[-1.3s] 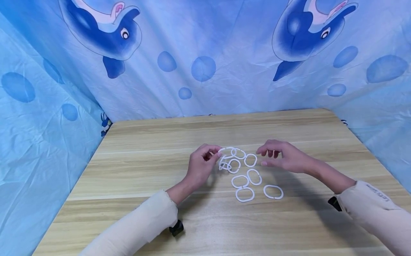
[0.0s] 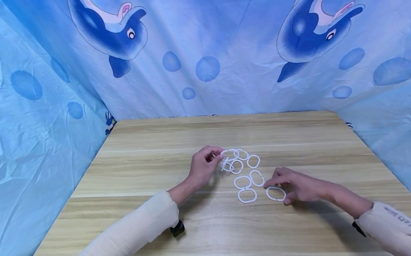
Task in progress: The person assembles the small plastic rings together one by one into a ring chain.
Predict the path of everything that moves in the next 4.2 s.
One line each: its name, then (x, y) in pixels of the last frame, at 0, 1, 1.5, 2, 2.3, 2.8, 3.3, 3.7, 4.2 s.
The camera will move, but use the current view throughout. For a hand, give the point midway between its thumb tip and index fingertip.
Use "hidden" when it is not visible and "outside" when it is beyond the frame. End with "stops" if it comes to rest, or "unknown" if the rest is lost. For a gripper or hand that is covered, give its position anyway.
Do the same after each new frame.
white plastic ring: (276, 193) (277, 194) (277, 195) (277, 194) (275, 191) (271, 165) (266, 157) (258, 147) (245, 148)
right hand: (272, 197) (274, 197) (274, 198) (270, 197) (269, 193) (265, 167) (261, 158) (252, 149) (238, 149)

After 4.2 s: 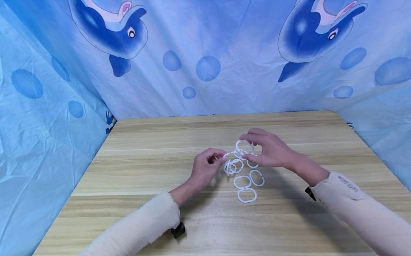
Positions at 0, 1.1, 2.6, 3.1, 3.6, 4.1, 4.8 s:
white plastic ring: (245, 149) (237, 155) (239, 157) (239, 158) hidden hidden hidden
right hand: (238, 149) (230, 155) (231, 159) (229, 164) (229, 163) (248, 148) (250, 161)

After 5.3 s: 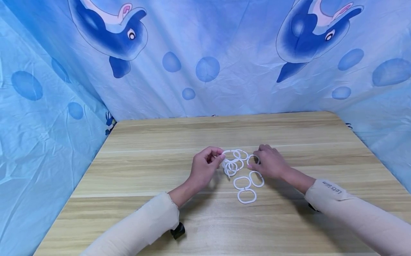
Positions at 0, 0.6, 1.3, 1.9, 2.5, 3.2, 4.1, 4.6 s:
white plastic ring: (254, 161) (254, 163) (256, 150) (250, 146) (238, 151) stops
right hand: (250, 165) (249, 162) (250, 152) (244, 147) (233, 153) (232, 155) (231, 158) (234, 154)

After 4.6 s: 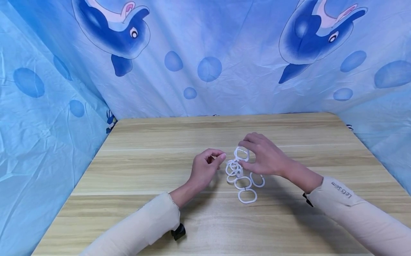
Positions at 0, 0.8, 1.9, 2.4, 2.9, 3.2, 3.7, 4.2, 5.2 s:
white plastic ring: (241, 154) (239, 154) (229, 154) stops
white plastic ring: (242, 155) (242, 155) (242, 155) (242, 155) (241, 154) (242, 154) (247, 153) (245, 145) (240, 141)
left hand: (222, 156) (230, 160) (220, 151) (220, 151) (219, 152) (218, 152) (218, 152) (219, 152) (222, 152)
right hand: (237, 155) (232, 156) (245, 150) (242, 152) (236, 154) (237, 155) (241, 154) (241, 146) (237, 139)

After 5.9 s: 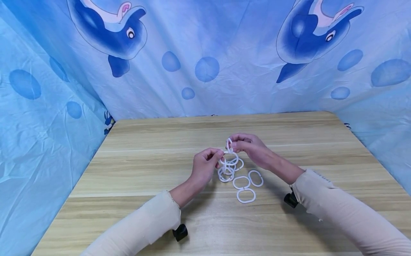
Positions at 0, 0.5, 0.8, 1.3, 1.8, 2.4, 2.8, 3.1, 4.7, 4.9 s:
right hand: (227, 144) (227, 149) (229, 147) (224, 152) (222, 154) (222, 151) (231, 147) (240, 149) (251, 179) (251, 181)

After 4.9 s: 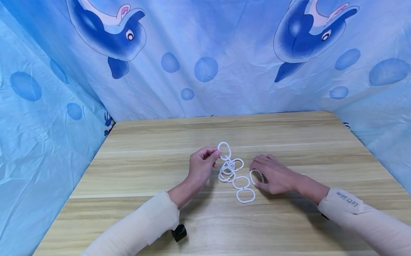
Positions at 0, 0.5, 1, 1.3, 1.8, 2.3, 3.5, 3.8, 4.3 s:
white plastic ring: (257, 177) (256, 171) (253, 148) (250, 143) (243, 140) (236, 142) (233, 144) (233, 145) (228, 146)
right hand: (250, 179) (251, 173) (251, 147) (247, 142) (242, 139) (234, 141) (232, 142) (231, 143) (228, 144)

